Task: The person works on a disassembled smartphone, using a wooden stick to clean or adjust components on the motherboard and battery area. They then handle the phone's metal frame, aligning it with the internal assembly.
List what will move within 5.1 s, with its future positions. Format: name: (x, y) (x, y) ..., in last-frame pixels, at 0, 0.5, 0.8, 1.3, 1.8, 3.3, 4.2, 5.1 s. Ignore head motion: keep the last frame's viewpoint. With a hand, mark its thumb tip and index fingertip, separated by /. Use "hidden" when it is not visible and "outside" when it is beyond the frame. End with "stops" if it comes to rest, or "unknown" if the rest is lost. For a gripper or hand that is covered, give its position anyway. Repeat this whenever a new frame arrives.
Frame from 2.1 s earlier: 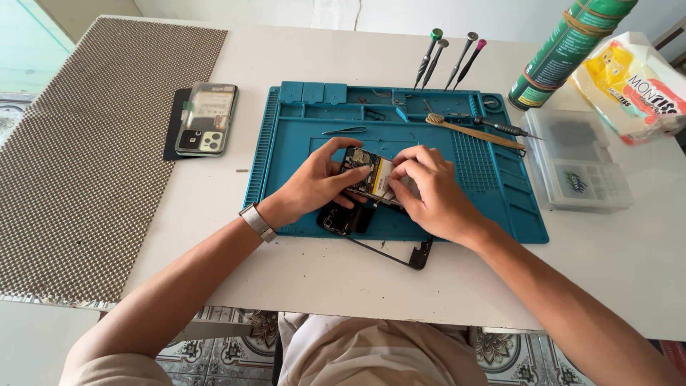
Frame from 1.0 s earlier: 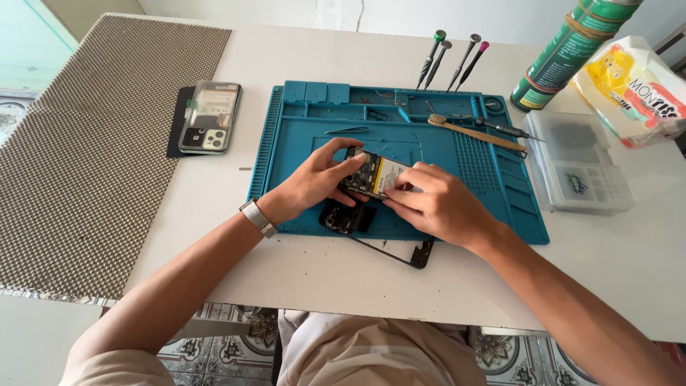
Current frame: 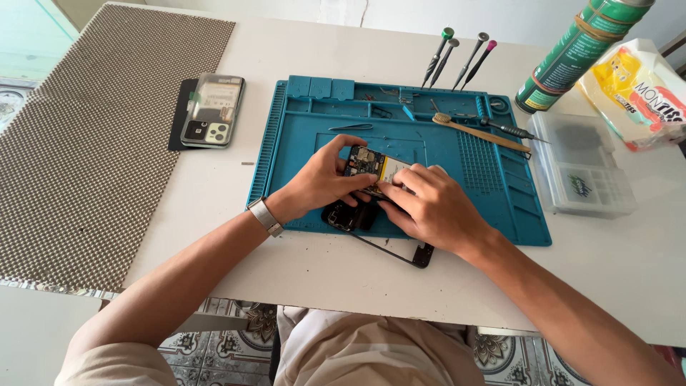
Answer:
right hand: (386, 207)/(384, 188) (384, 207)/(382, 187) (385, 207)/(380, 189) (386, 219)/(396, 213) (388, 202)/(391, 192) (391, 196)/(386, 185) (395, 201)/(381, 190) (393, 201)/(383, 193)

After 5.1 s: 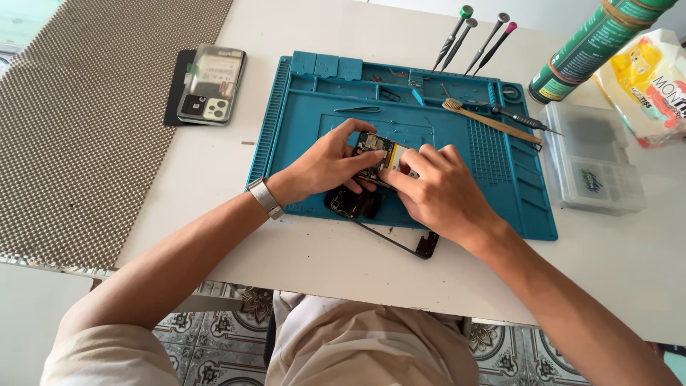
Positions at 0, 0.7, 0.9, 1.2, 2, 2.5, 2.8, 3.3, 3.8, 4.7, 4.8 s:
right hand: (399, 187)/(389, 178) (403, 185)/(391, 176) (404, 185)/(391, 174) (399, 194)/(394, 183) (399, 195)/(399, 185) (393, 204)/(393, 195) (400, 182)/(396, 170) (406, 183)/(396, 167) (407, 186)/(390, 173) stops

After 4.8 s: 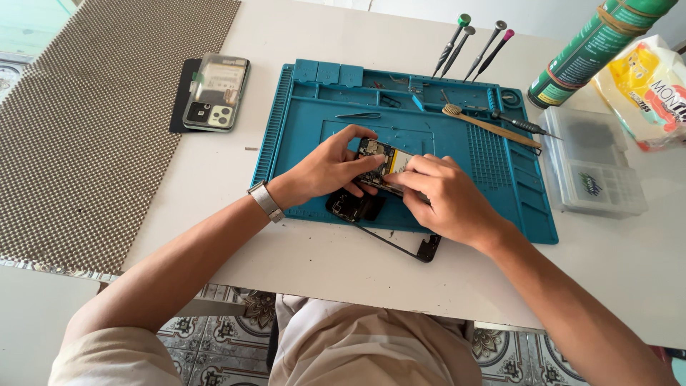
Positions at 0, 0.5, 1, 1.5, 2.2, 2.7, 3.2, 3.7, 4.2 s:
left hand: (380, 158)/(377, 140) (381, 159)/(377, 141) (379, 158)/(376, 142) (380, 159)/(375, 141) (381, 159)/(376, 142) (379, 160)/(375, 142) (380, 160)/(377, 142) (377, 158)/(376, 140) (377, 151)/(375, 124)
right hand: (404, 193)/(389, 183) (400, 192)/(392, 182) (397, 195)/(389, 184) (398, 195)/(385, 182) (396, 198)/(387, 185) (390, 207)/(388, 184) (390, 210)/(389, 187) (397, 212)/(386, 182) (405, 205)/(419, 134)

